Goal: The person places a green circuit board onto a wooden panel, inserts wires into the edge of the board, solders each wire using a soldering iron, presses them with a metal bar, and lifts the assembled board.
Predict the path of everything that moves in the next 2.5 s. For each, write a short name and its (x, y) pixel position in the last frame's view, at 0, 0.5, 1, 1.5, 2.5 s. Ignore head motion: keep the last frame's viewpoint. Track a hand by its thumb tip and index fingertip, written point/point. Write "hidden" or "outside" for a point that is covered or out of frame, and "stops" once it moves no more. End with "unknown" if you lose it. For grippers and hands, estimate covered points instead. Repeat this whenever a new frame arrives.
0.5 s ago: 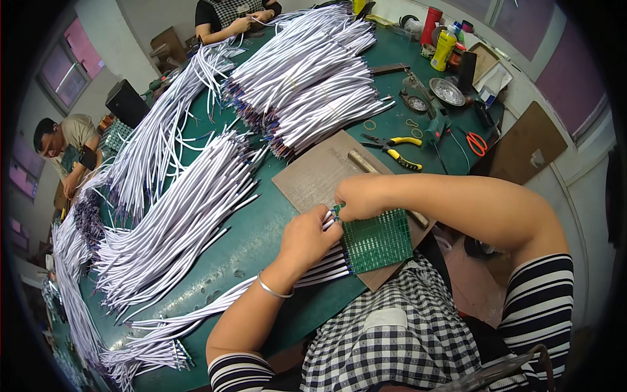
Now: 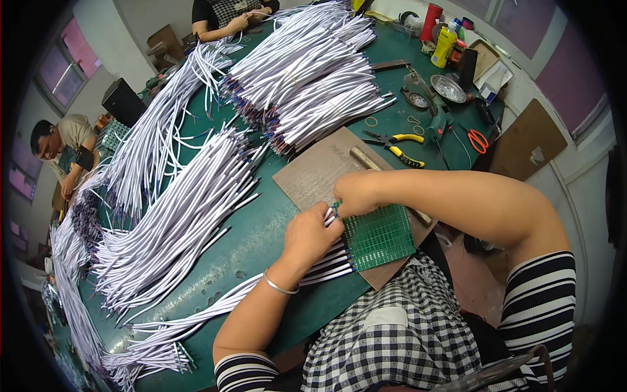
green circuit board: (378, 236) (365, 165) (396, 185) (396, 190) (393, 195)
small bunch of white wires: (318, 269) (319, 238) (347, 249) stops
left hand: (338, 220)/(327, 221) (314, 173)/(316, 177) (364, 211)/(367, 199) (366, 211)/(365, 209) (366, 212)/(361, 212)
right hand: (344, 216)/(354, 210) (386, 265)/(383, 241) (382, 217)/(379, 195) (378, 224)/(372, 214) (376, 224)/(375, 214)

